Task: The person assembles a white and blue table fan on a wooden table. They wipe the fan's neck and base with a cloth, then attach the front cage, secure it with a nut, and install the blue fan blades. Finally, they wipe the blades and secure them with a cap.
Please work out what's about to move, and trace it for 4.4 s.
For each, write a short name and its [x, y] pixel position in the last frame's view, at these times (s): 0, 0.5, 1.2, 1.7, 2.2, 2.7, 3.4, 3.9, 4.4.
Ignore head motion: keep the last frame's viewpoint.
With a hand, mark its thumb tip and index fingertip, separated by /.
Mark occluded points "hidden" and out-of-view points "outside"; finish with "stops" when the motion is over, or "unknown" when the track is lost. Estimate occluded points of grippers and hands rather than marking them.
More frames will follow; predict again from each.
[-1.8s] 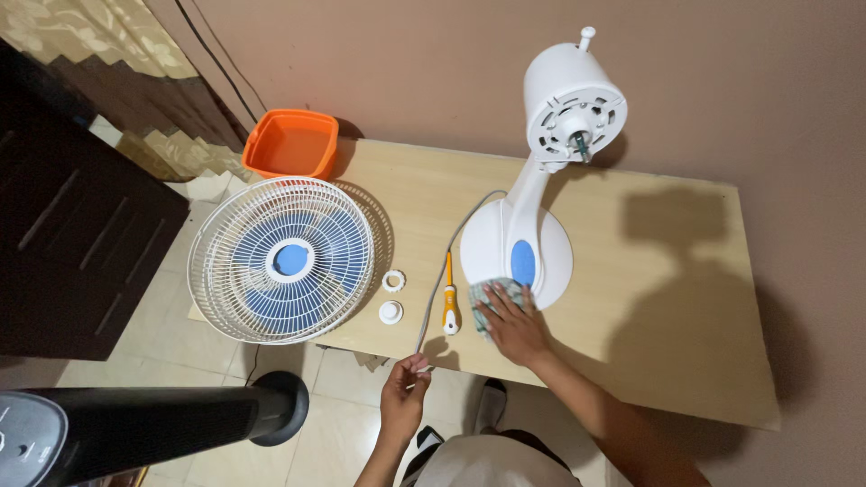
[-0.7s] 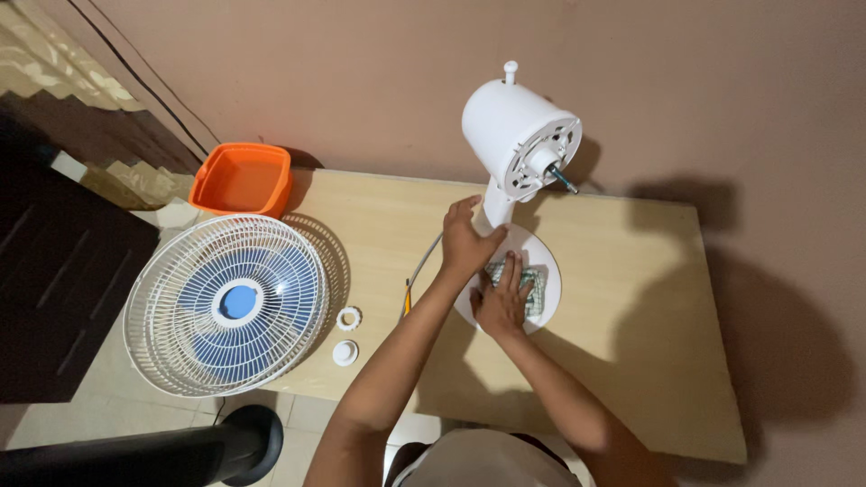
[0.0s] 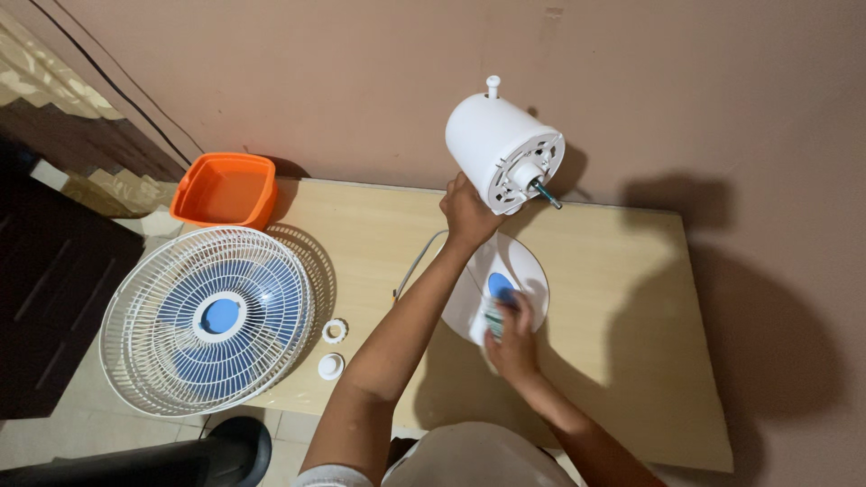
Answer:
green checked cloth: [494, 319] [439, 276] [471, 300] [464, 281] [520, 329] [439, 297] outside [551, 336] [488, 251]
white fan stand with motor: [489, 221] [484, 226] [490, 222] [486, 214] [491, 215] [498, 219] [493, 218] [483, 223] [472, 235]
left hand: [524, 205]/[489, 176] [504, 231]/[494, 186] [503, 226]/[490, 193] [499, 219]/[489, 190] [505, 218]/[484, 184] [417, 277]/[401, 246] [489, 253]/[459, 211] [500, 209]/[488, 190] [486, 230]/[481, 210]
right hand: [492, 330]/[500, 304] [427, 293]/[440, 259] [469, 323]/[477, 295] [462, 293]/[464, 270] [523, 347]/[531, 322] [448, 312]/[430, 299] [581, 445]/[569, 429] [563, 328]/[554, 317] [498, 254]/[486, 231]

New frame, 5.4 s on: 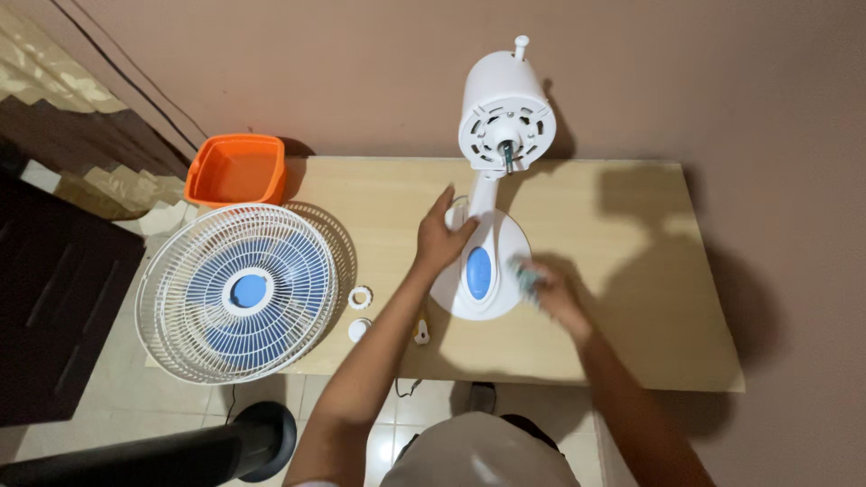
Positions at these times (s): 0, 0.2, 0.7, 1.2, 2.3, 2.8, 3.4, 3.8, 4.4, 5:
green checked cloth: [525, 280] [522, 223] [508, 339] [465, 275] [484, 309] [472, 302] [470, 295] [481, 281] [475, 333] [476, 311]
left hand: [477, 220]/[449, 184] [444, 296]/[431, 272] [411, 381]/[405, 364] [425, 381]/[421, 358] [413, 382]/[409, 359] [418, 381]/[414, 358] [462, 315]/[464, 275] [470, 288]/[477, 260] [467, 338]/[474, 318] [463, 328]/[474, 311]
right hand: [528, 287]/[517, 266] [532, 228]/[520, 207] [508, 328]/[499, 315] [464, 283]/[466, 263] [485, 291]/[493, 289] [476, 293]/[467, 285] [474, 305]/[469, 293] [480, 289]/[479, 265] [485, 336]/[471, 324] [483, 330]/[474, 318]

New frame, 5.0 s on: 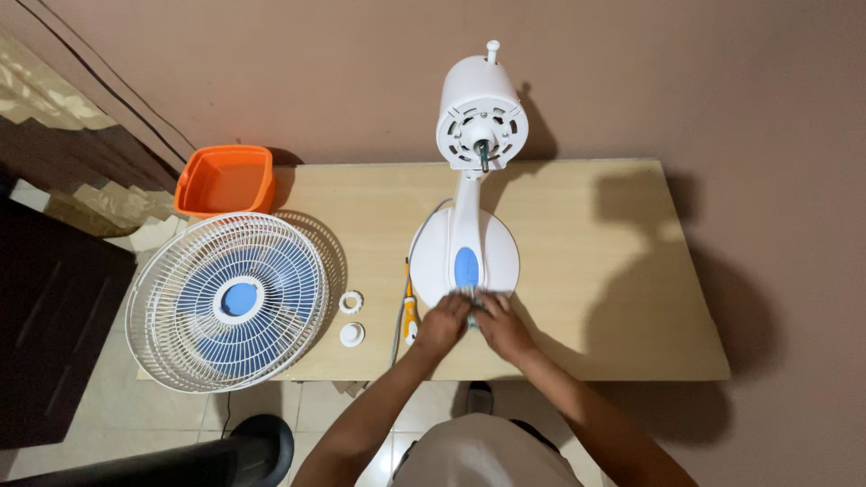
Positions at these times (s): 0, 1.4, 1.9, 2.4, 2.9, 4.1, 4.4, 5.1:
green checked cloth: [472, 304] [475, 212] [466, 248] [473, 282] [485, 318] [547, 320] stops
white front grille with blue center: [230, 300] [230, 300] [230, 300] [230, 300] [230, 300] [232, 308] [252, 280] [461, 269]
left hand: [461, 322]/[470, 304] [456, 226]/[466, 208] [452, 261]/[461, 241] [455, 290]/[465, 270] [473, 330]/[478, 310] [228, 381]/[230, 377] [241, 383]/[233, 374] [368, 365]/[355, 342]
right hand: [480, 323]/[471, 311] [475, 228]/[470, 217] [469, 264]/[462, 245] [471, 295]/[468, 278] [489, 332]/[480, 320] [387, 336]/[383, 329] [394, 324]/[390, 311] [526, 317]/[525, 305]

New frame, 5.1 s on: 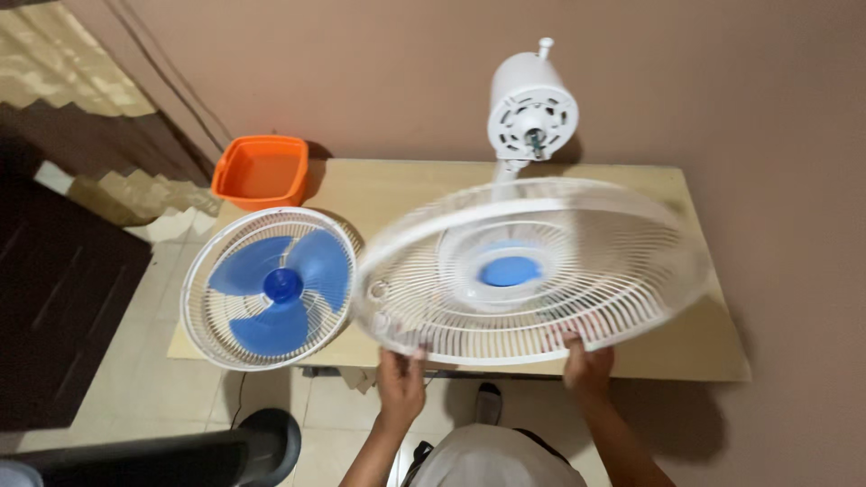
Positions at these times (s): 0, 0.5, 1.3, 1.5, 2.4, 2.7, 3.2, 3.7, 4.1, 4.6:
white front grille with blue center: [521, 272] [687, 275] [657, 257] [656, 260] [670, 254] stops
blue fan blades: [281, 285] [281, 285] [295, 290] [296, 292] [436, 278] [455, 274] [439, 243] [429, 211] [426, 207] [410, 223]
white rear grille: [275, 288] [275, 288] [275, 288] [275, 288] [275, 288] [275, 288] [275, 288] [302, 288] [295, 256] [355, 233]
left hand: [417, 350]/[405, 327] [440, 327]/[433, 304] [323, 339]/[301, 323] [315, 334]/[305, 324] [399, 340]/[408, 324] [421, 340]/[380, 309] [344, 351]/[351, 348] [330, 348]/[312, 345] [322, 351]/[287, 352] [343, 337]/[311, 325]
right hand: [570, 332]/[569, 321] [668, 352]/[666, 352] [648, 299]/[641, 309] [648, 299]/[639, 312] [493, 320]/[490, 314] [505, 320]/[502, 311] [479, 292]/[478, 284] [443, 250]/[448, 246] [436, 249]/[451, 247] [427, 260]/[418, 261]

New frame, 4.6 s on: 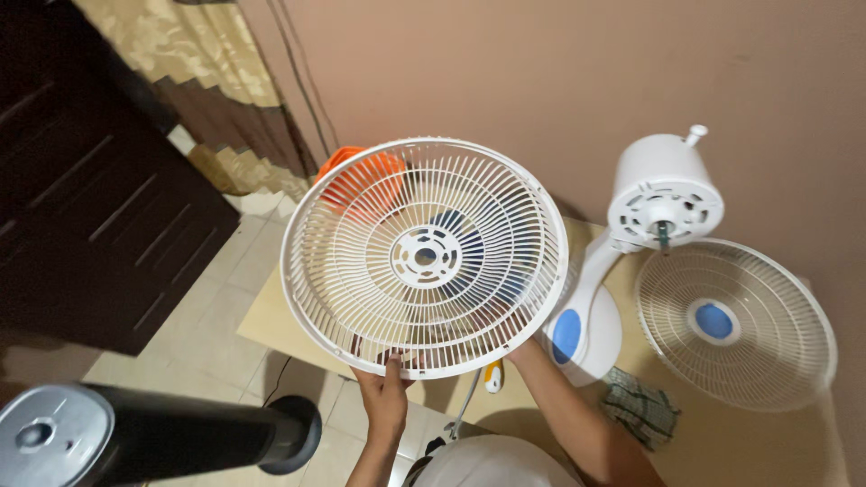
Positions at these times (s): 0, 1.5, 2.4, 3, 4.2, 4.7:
white rear grille: [425, 257] [632, 264] [642, 237] [639, 234] [636, 227] [649, 228]
left hand: [394, 358]/[365, 339] [504, 293]/[496, 267] [514, 259]/[503, 233] [516, 257]/[507, 231] [527, 270]/[512, 247] [521, 224]/[489, 174]
right hand: [487, 294]/[476, 293] [729, 353]/[730, 333] [725, 330]/[733, 308] [717, 325]/[726, 305] [743, 311]/[744, 293] [814, 282]/[818, 268]

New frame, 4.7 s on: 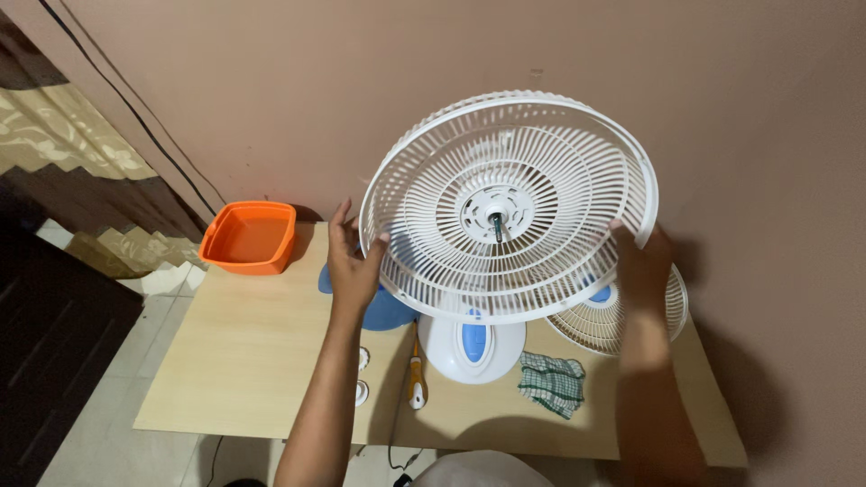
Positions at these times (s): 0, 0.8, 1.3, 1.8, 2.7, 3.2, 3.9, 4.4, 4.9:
left hand: [385, 236]/[347, 200] [391, 256]/[386, 239] [397, 242]/[372, 216] [385, 254]/[380, 232] [414, 300]/[421, 286] [334, 240]/[387, 217] [360, 146]/[416, 155] [397, 157]/[448, 169] [396, 154]/[449, 169]
right hand: [615, 227]/[617, 215] [591, 249]/[602, 236] [616, 222]/[630, 205] [589, 236]/[633, 223] [495, 235]/[516, 210] [481, 228]/[504, 212] [485, 227]/[505, 216] [482, 226]/[501, 213] [484, 229]/[498, 210]

